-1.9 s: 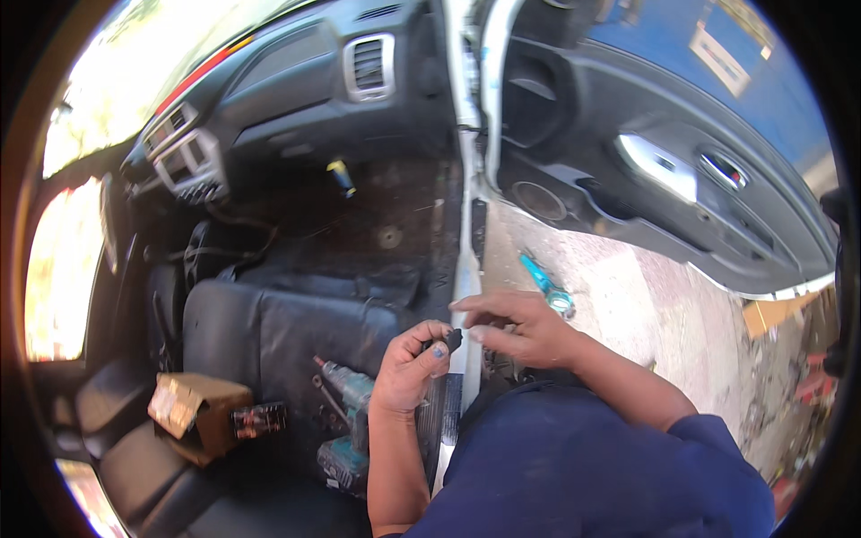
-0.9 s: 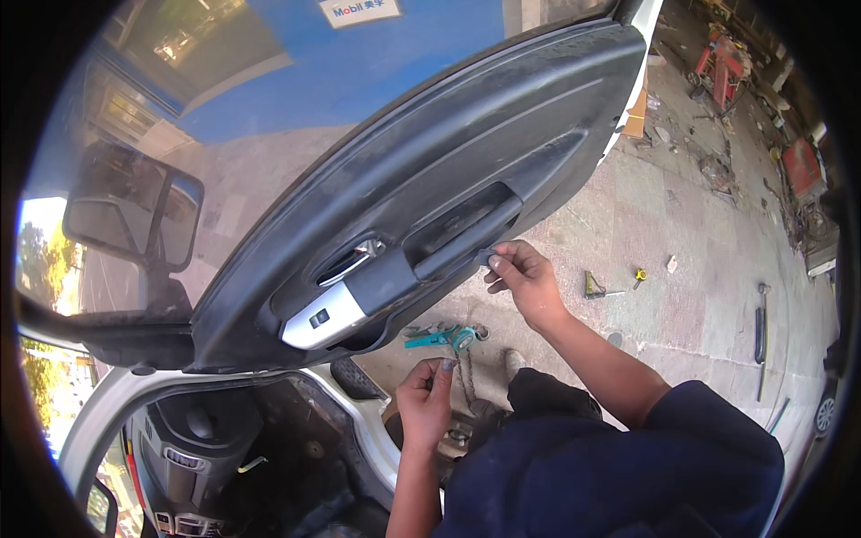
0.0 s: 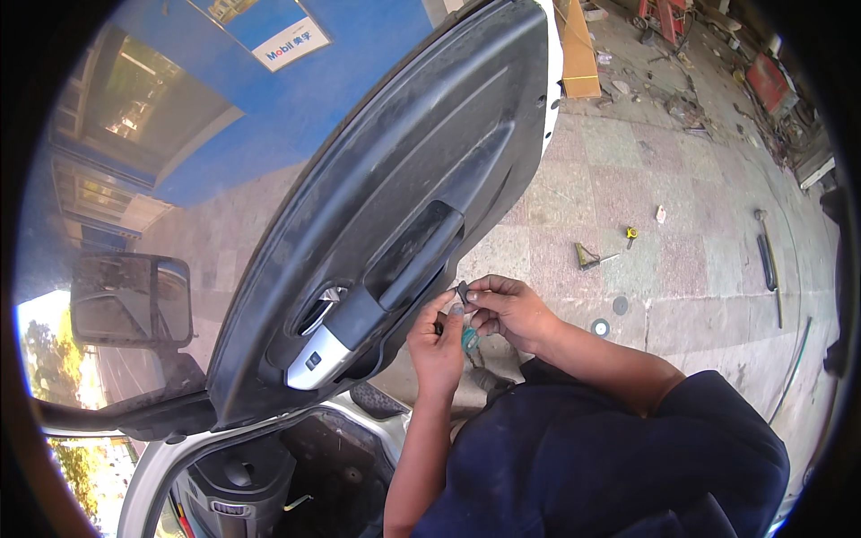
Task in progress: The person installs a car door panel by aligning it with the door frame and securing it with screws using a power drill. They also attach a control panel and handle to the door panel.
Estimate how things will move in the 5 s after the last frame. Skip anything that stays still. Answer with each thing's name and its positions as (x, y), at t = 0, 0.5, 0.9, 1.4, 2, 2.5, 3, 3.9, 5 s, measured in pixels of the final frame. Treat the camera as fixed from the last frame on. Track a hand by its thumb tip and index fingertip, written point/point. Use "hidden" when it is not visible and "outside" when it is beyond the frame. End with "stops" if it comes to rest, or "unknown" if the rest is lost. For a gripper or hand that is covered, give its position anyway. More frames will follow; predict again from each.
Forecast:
left hand: (458, 310)/(453, 293) (449, 311)/(447, 296) (444, 300)/(440, 279) (402, 290)/(398, 270) (398, 290)/(404, 259) (401, 294)/(401, 256) (402, 294)/(401, 259) (404, 293)/(403, 256) (407, 296)/(399, 271)
right hand: (473, 293)/(468, 290) (463, 299)/(458, 290) (458, 292)/(453, 280) (444, 267)/(447, 256) (432, 266)/(430, 253) (430, 266)/(423, 247) (427, 259)/(427, 248) (430, 244)/(439, 242) (416, 253)/(429, 250)

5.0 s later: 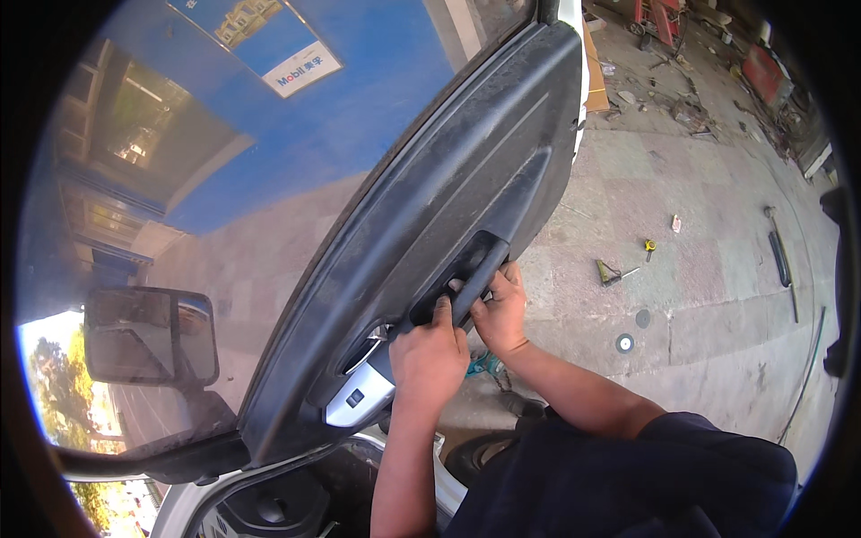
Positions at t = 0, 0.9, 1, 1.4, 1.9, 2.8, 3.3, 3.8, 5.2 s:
left hand: (451, 329)/(441, 303) (450, 457)/(451, 449) (451, 468)/(454, 463) outside outside outside outside (463, 480)/(478, 475) (490, 443)/(501, 443)
right hand: (456, 283)/(469, 280) (500, 282)/(498, 270) (506, 281)/(504, 269) (507, 399)/(506, 397) (502, 432)/(500, 426) (509, 443)/(507, 436) outside (483, 471)/(474, 457) (564, 142)/(572, 128)

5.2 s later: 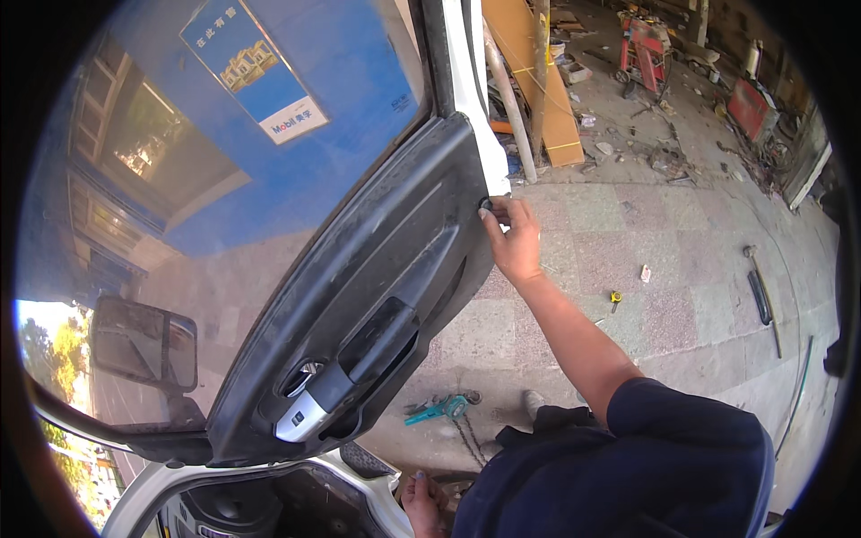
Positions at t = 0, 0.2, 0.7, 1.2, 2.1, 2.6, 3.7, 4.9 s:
left hand: (416, 473)/(427, 475) (422, 477)/(433, 480) (434, 471)/(442, 481) (431, 441)/(435, 445) (399, 348)/(373, 360) stops

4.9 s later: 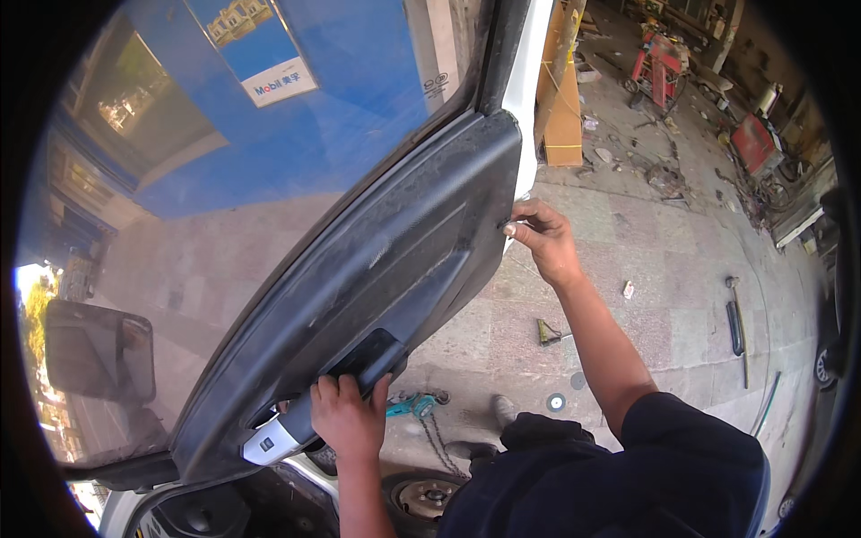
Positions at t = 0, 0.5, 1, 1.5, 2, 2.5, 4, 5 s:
small round black plastic cap: (507, 227) (504, 229) (502, 228) (526, 244) (489, 330) (452, 421) hidden hidden
small round black plastic cap: hidden hidden hidden hidden hidden (432, 416) (472, 377) (473, 368)
left hand: (385, 377)/(353, 393) (383, 379)/(349, 396) (379, 376)/(346, 393) (375, 373)/(341, 386) (372, 380)/(411, 375) (382, 406)/(433, 382) (467, 386)/(472, 376) (462, 373)/(462, 357)
right hand: (502, 230)/(511, 217) (501, 234)/(511, 228) (508, 229)/(506, 228) (533, 243)/(526, 243) (497, 332)/(491, 323) (463, 427)/(454, 416) (476, 366)/(474, 378) (485, 369)/(482, 359)

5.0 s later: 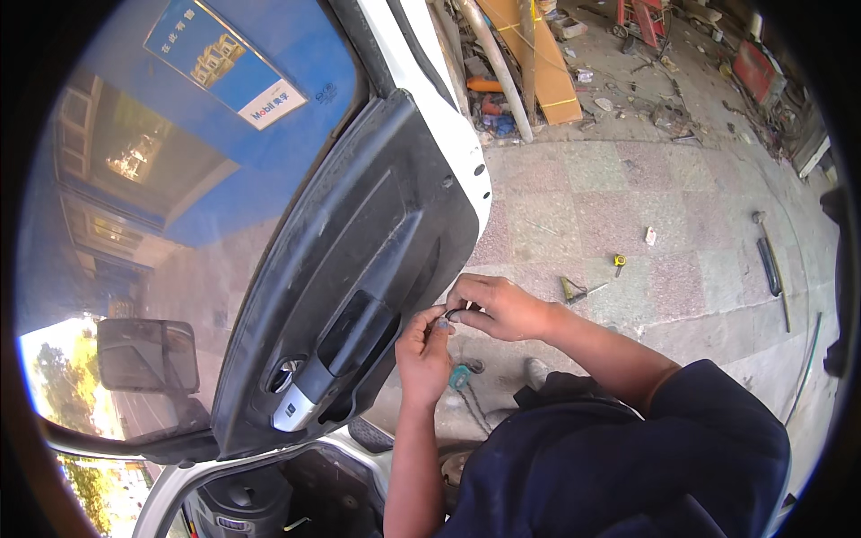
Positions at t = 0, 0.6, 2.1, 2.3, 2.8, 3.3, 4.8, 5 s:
small round black plastic cap: (451, 316) (450, 183) (447, 185) (449, 183) (449, 181) (446, 180) (455, 186) (455, 186)
left hand: (442, 323)/(443, 309) (351, 318)/(347, 310) (350, 320)/(345, 313) (348, 319)/(346, 312) (348, 319)/(346, 312) (360, 313)/(351, 309) (389, 323)/(431, 317) (399, 324)/(443, 317)
right hand: (461, 316)/(454, 306) (459, 189)/(456, 179) (449, 194)/(450, 187) (449, 194)/(450, 185) (448, 189)/(449, 180) (448, 185)/(450, 175) (455, 372)/(440, 351) (459, 370)/(446, 353)

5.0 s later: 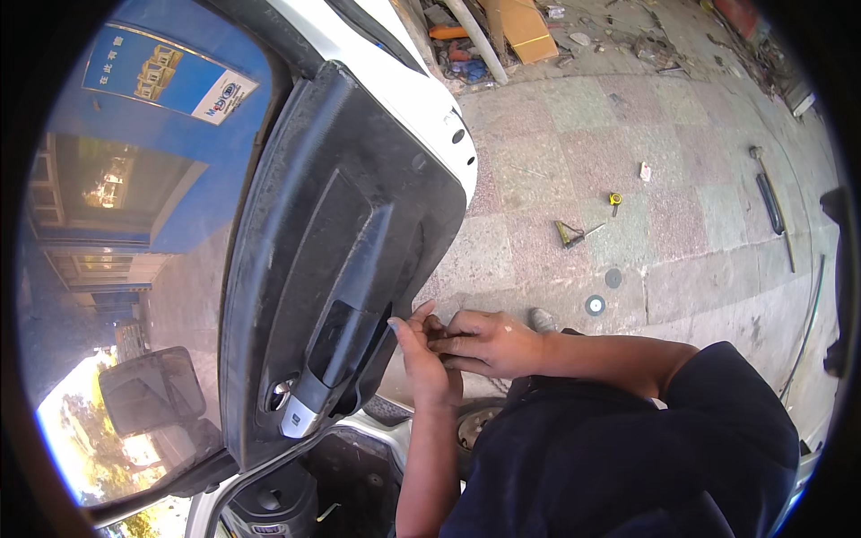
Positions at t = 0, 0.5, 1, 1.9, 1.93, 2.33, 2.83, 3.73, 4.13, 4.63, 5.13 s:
small round black plastic cap: hidden (463, 263) (450, 250) (444, 252) (444, 252) (447, 252) (479, 203) (465, 164) stops
left hand: (383, 323)/(429, 305) (354, 337)/(337, 325) (343, 342)/(340, 341) stops
right hand: (454, 363)/(438, 349) (465, 264)/(461, 260) (452, 249)/(451, 246) (447, 253)/(447, 247) (447, 252)/(447, 247) (449, 252)/(448, 251) (482, 206)/(480, 203) (467, 165)/(469, 162) stops

